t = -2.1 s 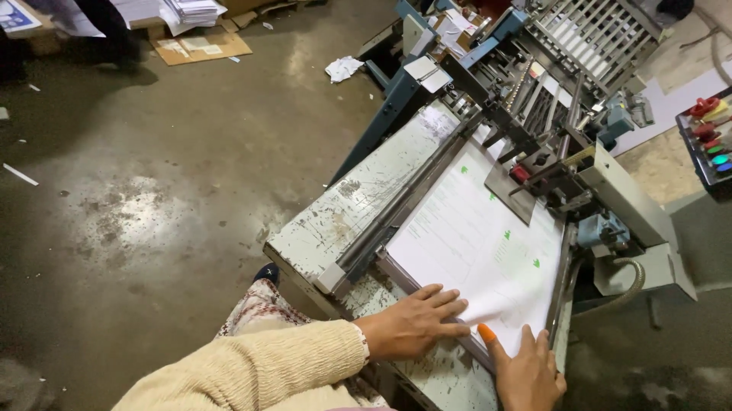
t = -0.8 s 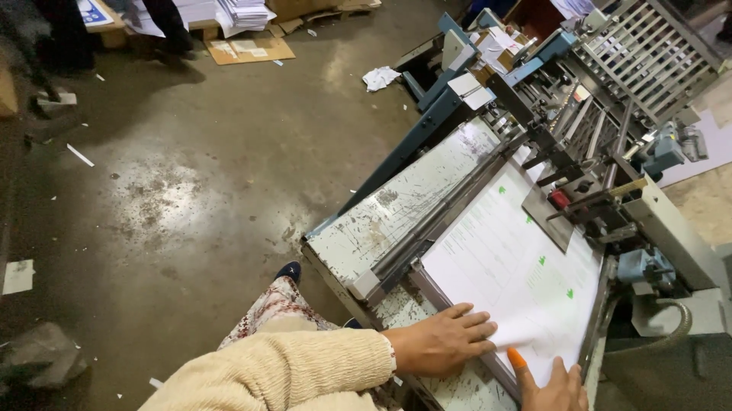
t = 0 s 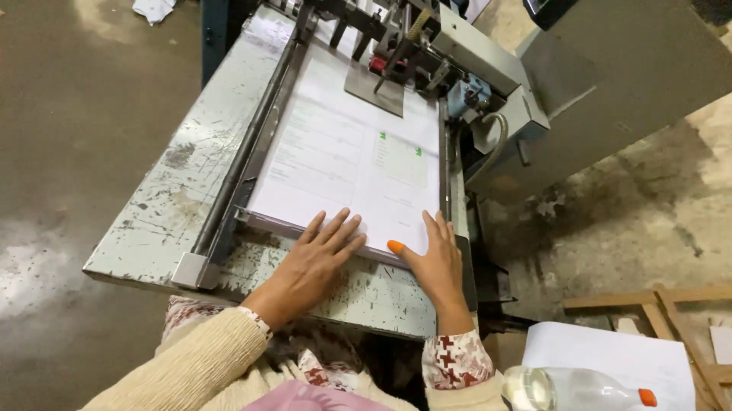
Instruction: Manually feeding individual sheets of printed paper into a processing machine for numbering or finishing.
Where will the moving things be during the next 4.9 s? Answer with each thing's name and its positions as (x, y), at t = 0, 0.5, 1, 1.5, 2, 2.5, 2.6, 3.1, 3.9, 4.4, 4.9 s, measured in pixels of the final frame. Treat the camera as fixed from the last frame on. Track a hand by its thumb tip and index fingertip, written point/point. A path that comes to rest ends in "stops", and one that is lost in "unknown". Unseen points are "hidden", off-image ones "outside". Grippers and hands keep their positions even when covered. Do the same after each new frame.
right hand: (387, 243)/(425, 213) (386, 234)/(429, 212) (384, 238)/(425, 215) (403, 229)/(429, 214) (401, 228)/(432, 216) (391, 235)/(429, 218) (391, 234)/(430, 216) (388, 233)/(432, 211) (394, 237)/(428, 220) stops

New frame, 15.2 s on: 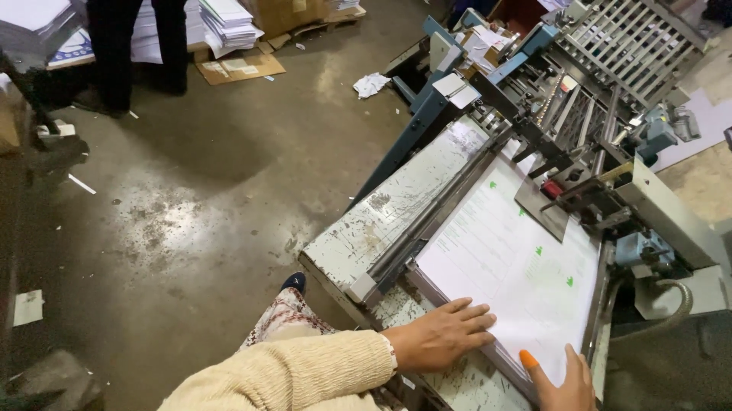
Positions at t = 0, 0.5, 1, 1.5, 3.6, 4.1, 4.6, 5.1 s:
left hand: (460, 339)/(498, 333) (462, 346)/(494, 340) (460, 341)/(495, 339) (459, 340)/(499, 346) (463, 352)/(496, 341) (467, 356)/(489, 340) (457, 345)/(493, 337) (469, 348)/(497, 345)

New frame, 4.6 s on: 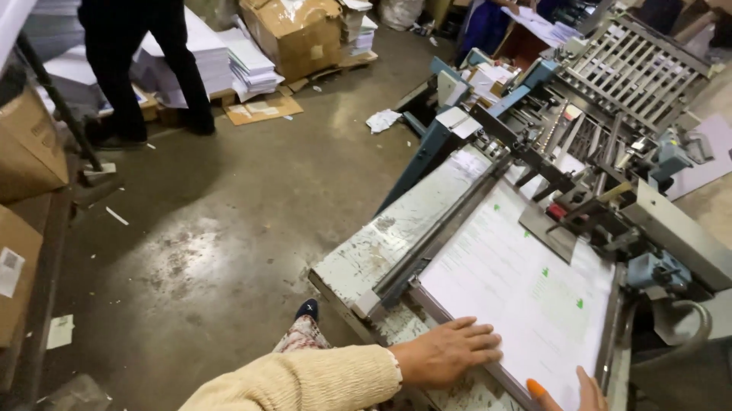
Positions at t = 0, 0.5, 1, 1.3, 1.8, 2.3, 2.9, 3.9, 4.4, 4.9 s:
stack of white sheets with green print: (518, 285) (517, 283) (515, 277) (522, 275) (528, 277) stops
left hand: (466, 362)/(502, 354) (477, 363)/(506, 361) (471, 364)/(494, 358) (464, 360)/(501, 356) (461, 360)/(507, 358) (470, 356)/(509, 362) (473, 358)/(510, 367) stops
right hand: (534, 384)/(580, 369) (529, 368)/(581, 371) (533, 373)/(581, 366) (538, 379)/(588, 367) (538, 380)/(591, 366) (536, 370)/(589, 367) (536, 369)/(591, 368) (535, 362)/(588, 366) (539, 379)/(587, 370) (535, 366)/(587, 368)

